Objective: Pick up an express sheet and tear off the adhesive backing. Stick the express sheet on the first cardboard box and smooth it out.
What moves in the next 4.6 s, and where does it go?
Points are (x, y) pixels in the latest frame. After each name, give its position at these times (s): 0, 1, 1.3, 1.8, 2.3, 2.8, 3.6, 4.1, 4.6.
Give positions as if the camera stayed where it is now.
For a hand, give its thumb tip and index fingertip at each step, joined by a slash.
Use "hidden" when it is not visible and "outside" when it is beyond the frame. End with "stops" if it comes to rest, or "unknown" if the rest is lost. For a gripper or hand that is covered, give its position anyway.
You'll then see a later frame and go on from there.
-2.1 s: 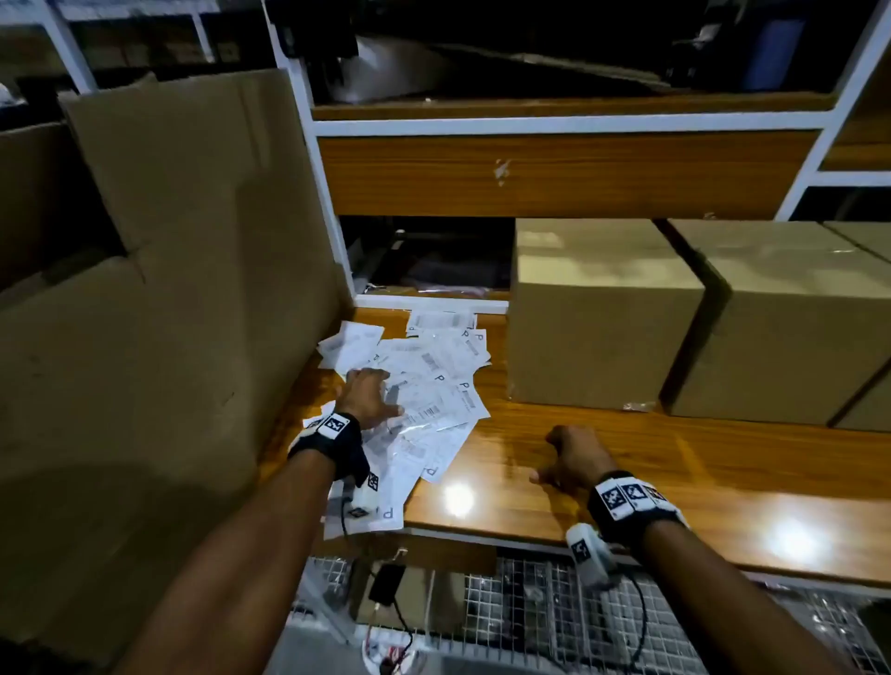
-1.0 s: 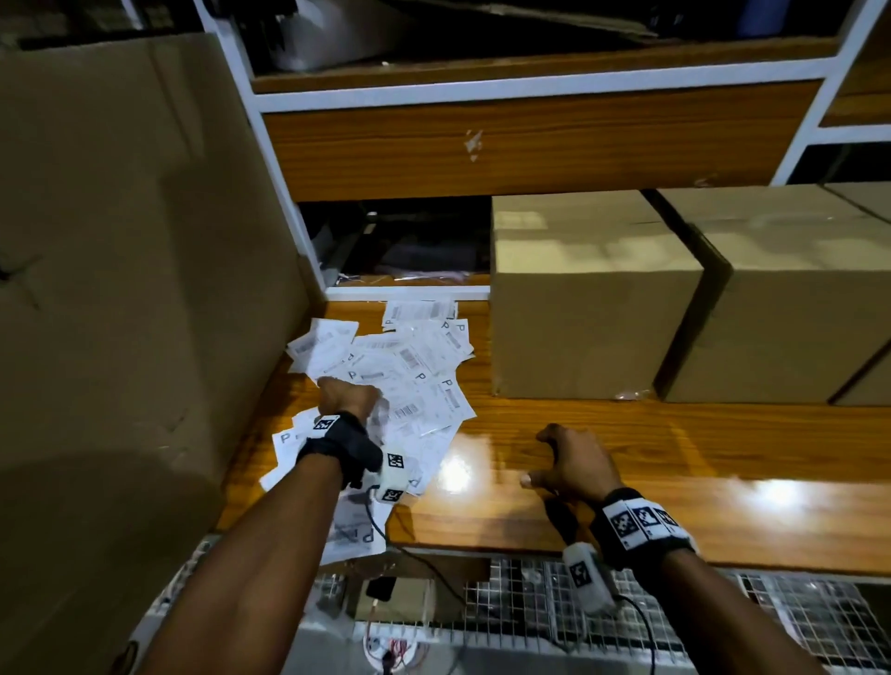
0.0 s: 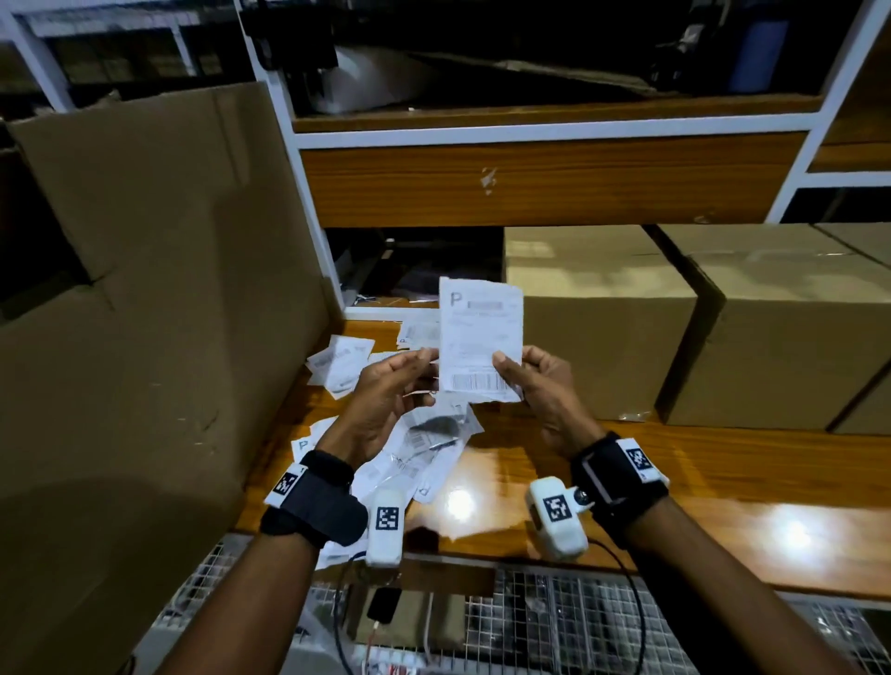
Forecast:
white printed shipping label: (480, 340) (478, 335) (489, 334) (498, 335) (544, 332) (586, 349) (506, 392) (508, 392) (530, 396)
glossy white backing sheet: hidden hidden hidden (480, 340) (440, 354) (405, 430) (383, 409) stops
left hand: (425, 356)/(440, 354) (460, 338)/(471, 338) (466, 340)/(480, 338) (458, 335)/(470, 344) (388, 351)/(394, 358) (364, 435)/(366, 441) (455, 354)/(488, 372) (487, 388)/(490, 366) (509, 367)/(502, 352)
right hand: (495, 358)/(495, 355) (493, 332)/(487, 333) (487, 337)/(491, 335) (520, 330)/(514, 344) (598, 306)/(598, 315) (632, 323)/(626, 336) (524, 401)/(509, 433) (534, 382)/(554, 360) (569, 358)/(571, 363)

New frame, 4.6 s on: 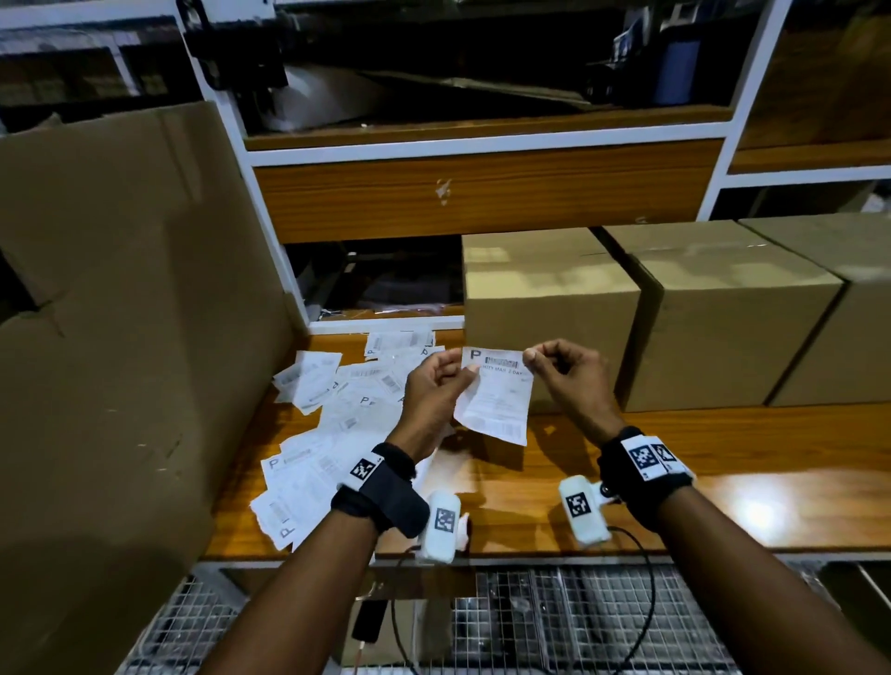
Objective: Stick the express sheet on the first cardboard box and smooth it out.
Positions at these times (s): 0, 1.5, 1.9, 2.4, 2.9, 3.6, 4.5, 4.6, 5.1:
white printed shipping label: (496, 394) (524, 351) (524, 347) (524, 345) (523, 344) (525, 390) (529, 401) stops
brown cardboard box: (547, 319) (547, 319) (547, 319) (547, 319) (550, 311) (546, 349) (559, 354) stops
left hand: (473, 367)/(466, 353) (496, 317)/(491, 318) (497, 315)/(491, 318) (492, 313)/(476, 310) (491, 308)/(475, 283) (477, 346)/(472, 323) (477, 346)/(476, 327) (492, 348)/(477, 329) (522, 358)/(478, 326)
right hand: (528, 354)/(531, 359) (548, 314)/(554, 319) (546, 314)/(555, 317) (550, 310)/(566, 292) (581, 306)/(590, 284) (596, 342)/(601, 322) (544, 349)/(565, 333) (559, 350)/(567, 327) (565, 356)/(586, 323)

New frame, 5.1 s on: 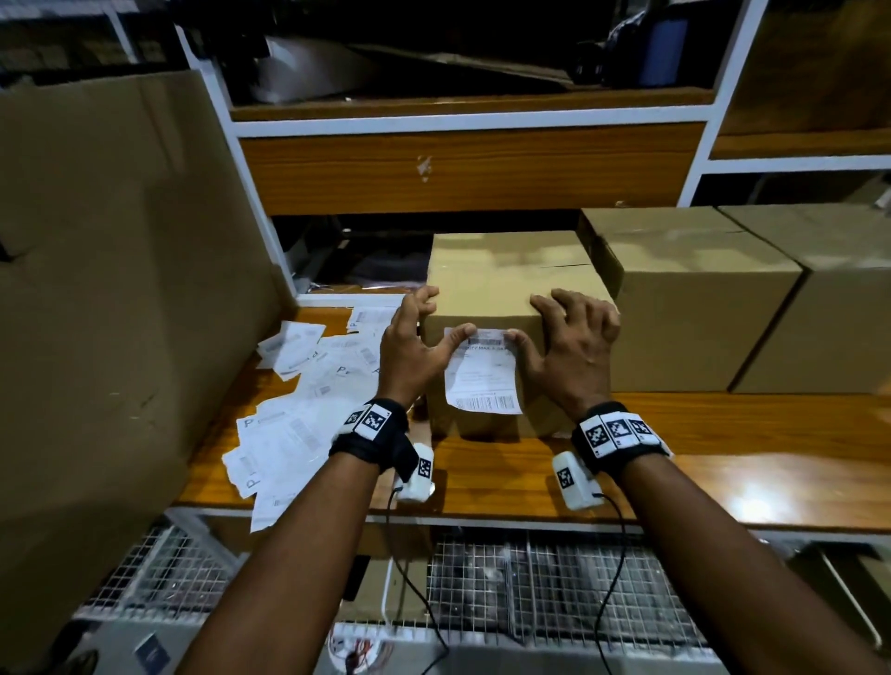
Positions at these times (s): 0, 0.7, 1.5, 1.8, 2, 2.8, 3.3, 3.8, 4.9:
white printed shipping label: (482, 370) (481, 371) (470, 366) (471, 366) (475, 363) (472, 358) (460, 361) (482, 353) (477, 354)
left hand: (471, 328)/(434, 297) (442, 325)/(430, 299) (415, 307)/(431, 299) (417, 306)/(432, 296) (418, 305)/(431, 296) (417, 303)/(432, 293) (412, 301)/(430, 292) (406, 295)/(432, 292) (483, 342)/(433, 298)
right hand: (517, 330)/(541, 299) (531, 326)/(540, 299) (507, 373)/(494, 318) (511, 372)/(486, 323) (516, 394)/(487, 349) (500, 404)/(475, 356) (472, 374)/(450, 327) (473, 440)/(447, 403) (523, 323)/(561, 294)

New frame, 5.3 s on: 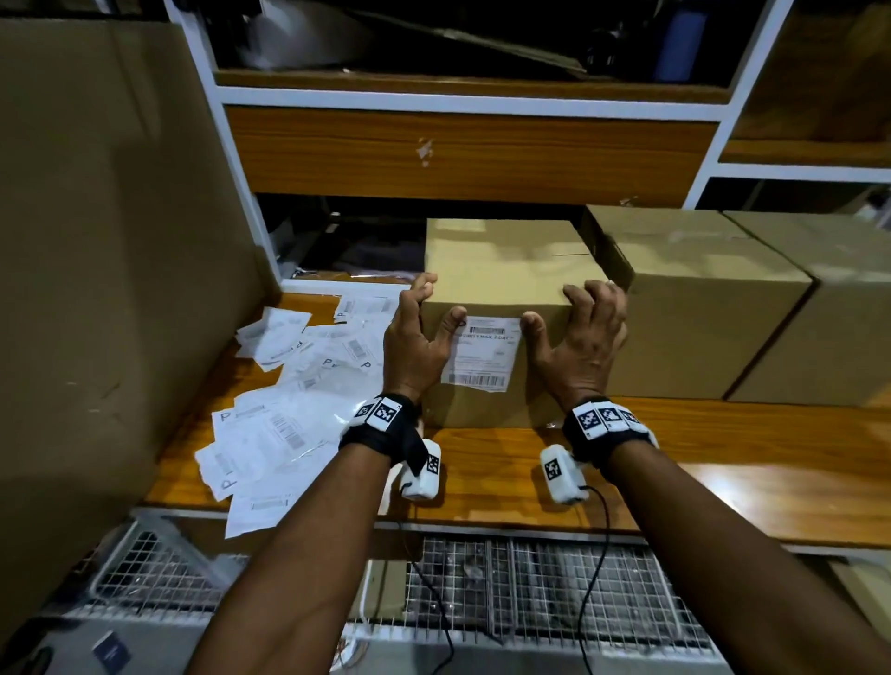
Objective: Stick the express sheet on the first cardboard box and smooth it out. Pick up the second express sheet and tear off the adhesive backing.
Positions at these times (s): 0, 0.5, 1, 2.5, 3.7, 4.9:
white printed shipping label: (482, 353) (481, 353) (481, 352) (479, 350) (479, 302) (479, 302)
brown cardboard box: (511, 320) (511, 320) (511, 320) (515, 319) (507, 285) (511, 279)
left hand: (459, 310)/(428, 290) (469, 376)/(434, 323) (497, 400)/(422, 334) (456, 325)/(445, 290) (438, 284)/(448, 245) (311, 448)/(272, 396)
right hand: (532, 312)/(568, 293) (520, 332)/(569, 294) (532, 328)/(570, 294) (523, 319)/(568, 295) (550, 293)/(564, 259) (488, 450)/(515, 420)

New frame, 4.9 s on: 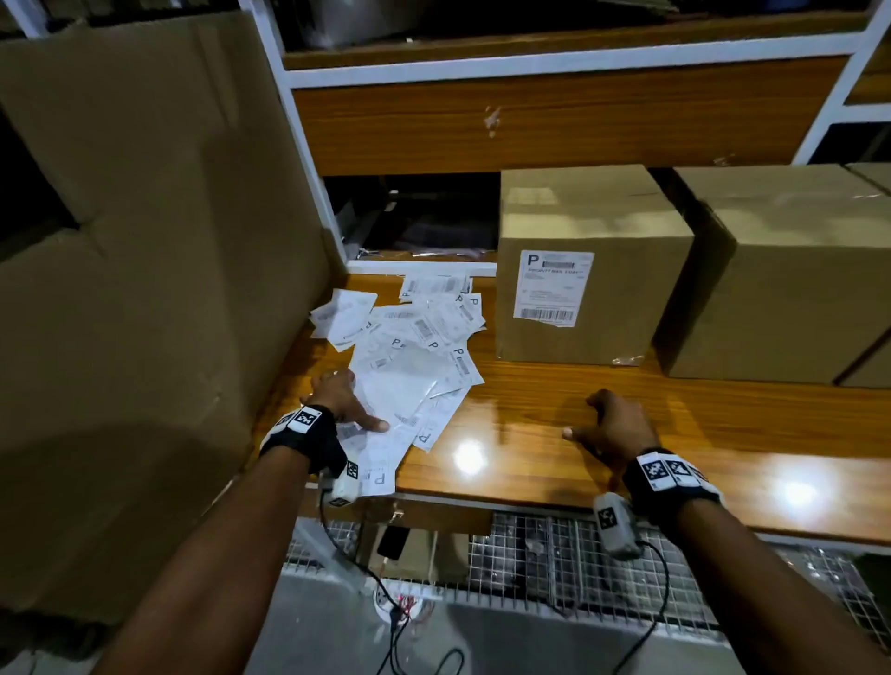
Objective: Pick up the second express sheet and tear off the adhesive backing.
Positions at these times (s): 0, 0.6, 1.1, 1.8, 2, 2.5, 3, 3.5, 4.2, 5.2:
white printed shipping label: (365, 411) (355, 408) (382, 337) (671, 329) (723, 308) (691, 336) (731, 336) (738, 330) (705, 336) (714, 343)
left hand: (387, 425)/(348, 375) (360, 415)/(347, 408) (375, 299)/(372, 311) (623, 306)/(623, 308) (645, 346)/(636, 342) (654, 315)/(650, 318) (675, 303)/(688, 313) (664, 310)/(663, 313) (700, 312)/(698, 324) (620, 314)/(631, 326)
right hand: (563, 432)/(589, 402) (562, 430)/(589, 400) (578, 410)/(590, 396) (703, 328)/(700, 325) (751, 319)/(745, 317) (779, 312)/(831, 289) (778, 292)/(699, 311) (764, 322)/(733, 311) (735, 317)/(727, 318) (727, 328)/(754, 346)

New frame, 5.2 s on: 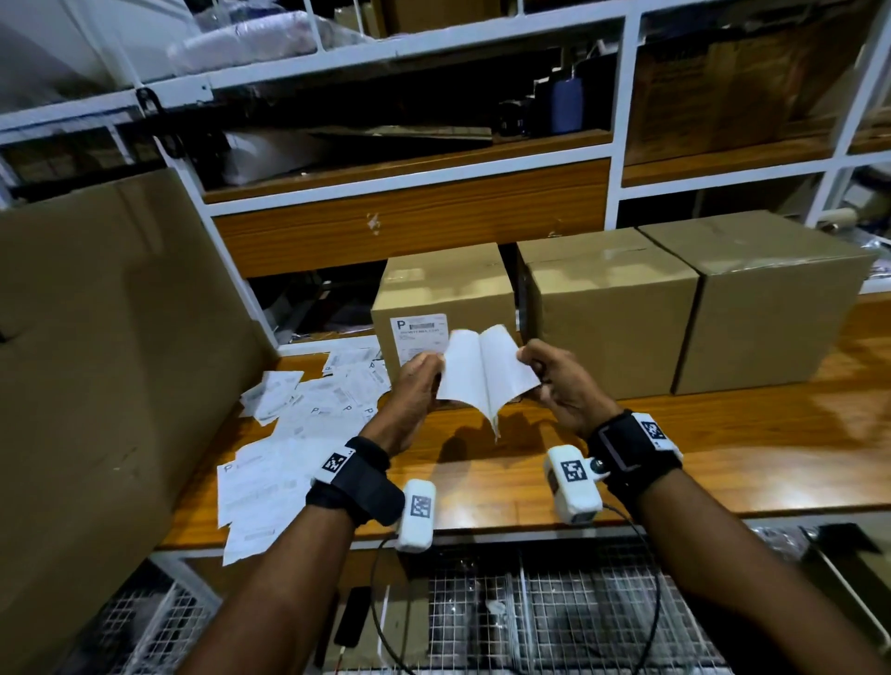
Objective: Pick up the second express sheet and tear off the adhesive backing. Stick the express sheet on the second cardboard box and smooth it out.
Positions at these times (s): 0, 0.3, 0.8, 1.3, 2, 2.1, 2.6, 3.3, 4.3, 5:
white printed shipping label: (508, 369) (529, 374) (613, 397) (572, 416) (601, 427) (604, 422) (606, 388) (609, 354) (601, 340) (599, 336)
glossy white backing sheet: (464, 370) (444, 389) (469, 459) (451, 459) stops
left hand: (440, 357)/(453, 364) (399, 376)/(416, 382) (422, 451)/(420, 472) (538, 404)/(562, 406) (536, 361)/(598, 380) (540, 357)/(604, 376) (580, 345)/(577, 355) (583, 311)/(578, 323) (572, 306)/(567, 314) (567, 305)/(552, 312)
right hand: (517, 356)/(524, 366) (564, 357)/(563, 363) (628, 379)/(628, 383) (585, 390)/(574, 398) (624, 374)/(626, 369) (622, 370)/(623, 373) (632, 339)/(632, 349) (633, 309)/(639, 315) (623, 300)/(632, 302) (621, 300)/(637, 288)

